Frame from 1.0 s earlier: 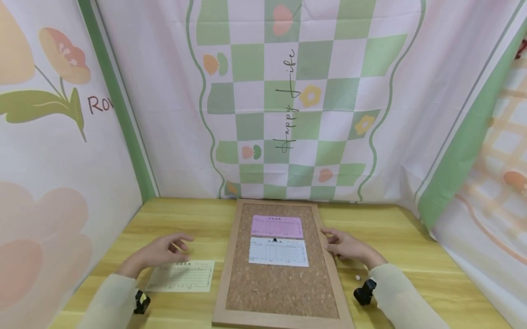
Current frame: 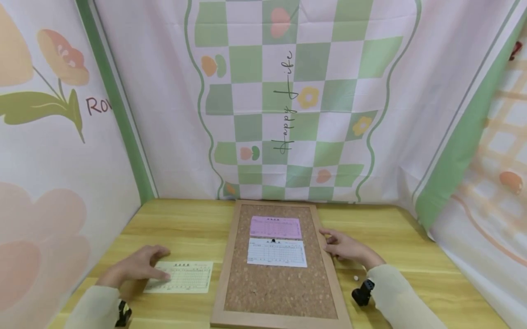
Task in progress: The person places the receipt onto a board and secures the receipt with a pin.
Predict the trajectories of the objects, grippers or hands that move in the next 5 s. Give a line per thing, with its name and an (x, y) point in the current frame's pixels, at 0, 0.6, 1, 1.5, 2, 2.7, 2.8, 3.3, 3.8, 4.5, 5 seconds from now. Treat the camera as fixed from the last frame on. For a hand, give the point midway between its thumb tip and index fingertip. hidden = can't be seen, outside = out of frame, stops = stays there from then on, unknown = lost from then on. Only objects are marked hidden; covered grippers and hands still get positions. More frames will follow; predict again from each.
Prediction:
yellow paper receipt: (179, 277) (179, 277) (179, 277) (179, 276) (180, 276) (179, 276) (180, 276) (181, 275) (182, 272) (184, 266) (187, 260)
left hand: (180, 265) (177, 269) (177, 270) (176, 270) (177, 269) (177, 269) (177, 268) (176, 265) (179, 261) (181, 253) (181, 246)

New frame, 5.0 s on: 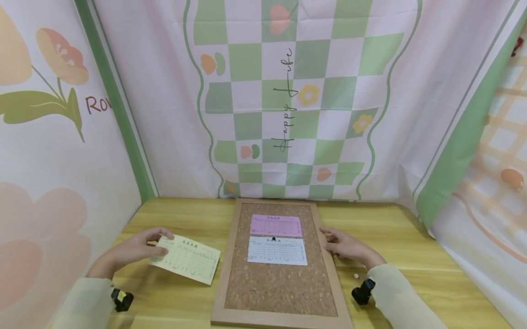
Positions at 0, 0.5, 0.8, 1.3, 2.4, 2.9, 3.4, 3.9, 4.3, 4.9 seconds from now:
yellow paper receipt: (187, 259) (191, 254) (195, 254) (207, 256) (228, 259) (241, 258) (250, 256) (257, 257) (262, 259) (271, 272)
left hand: (182, 244) (184, 240) (189, 240) (200, 242) (222, 245) (234, 245) (242, 244) (249, 245) (251, 248) (256, 262)
right hand: (333, 236) (333, 236) (332, 236) (333, 236) (326, 241) (316, 243) (304, 255) (301, 260) (305, 260) (314, 269)

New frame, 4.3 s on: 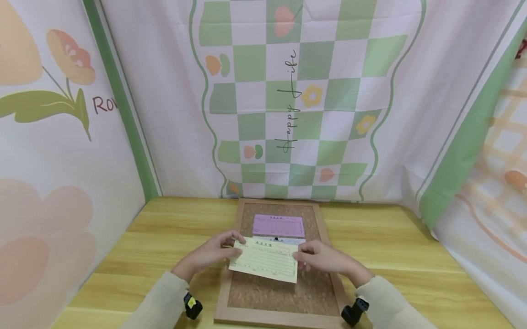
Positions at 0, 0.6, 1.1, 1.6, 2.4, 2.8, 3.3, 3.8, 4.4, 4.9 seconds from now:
yellow paper receipt: (265, 259) (274, 272) (279, 280) (280, 284) stops
left hand: (254, 247) (259, 262) (261, 274) (263, 276) (265, 276) (261, 277) (259, 281) (261, 285) stops
right hand: (308, 260) (317, 269) (322, 276) (322, 279) (321, 280) (321, 280) (322, 280) (322, 280) (324, 276) (341, 266)

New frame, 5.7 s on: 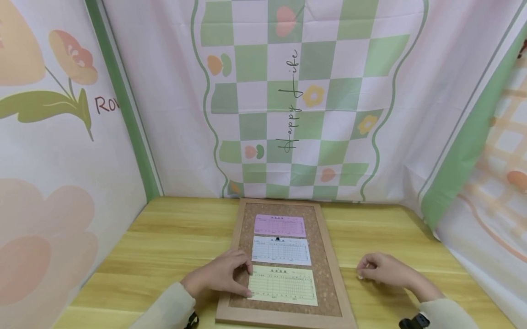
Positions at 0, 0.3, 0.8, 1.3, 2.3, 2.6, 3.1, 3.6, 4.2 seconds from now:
small white push pin: (360, 277) (361, 276) (360, 277) (359, 276) (350, 270) (342, 268) (326, 264) (308, 262) (292, 264)
right hand: (369, 273) (371, 277) (371, 277) (371, 277) (362, 271) (353, 267) (336, 263) (320, 261) (303, 263)

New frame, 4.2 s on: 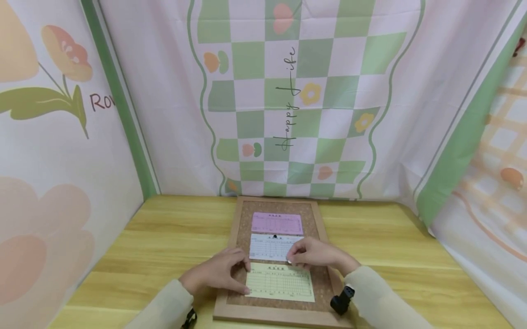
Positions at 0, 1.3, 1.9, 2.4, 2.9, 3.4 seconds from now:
small white push pin: (289, 261) (275, 265) (275, 265) (276, 265) (277, 264) hidden
right hand: (300, 260) (285, 263) stops

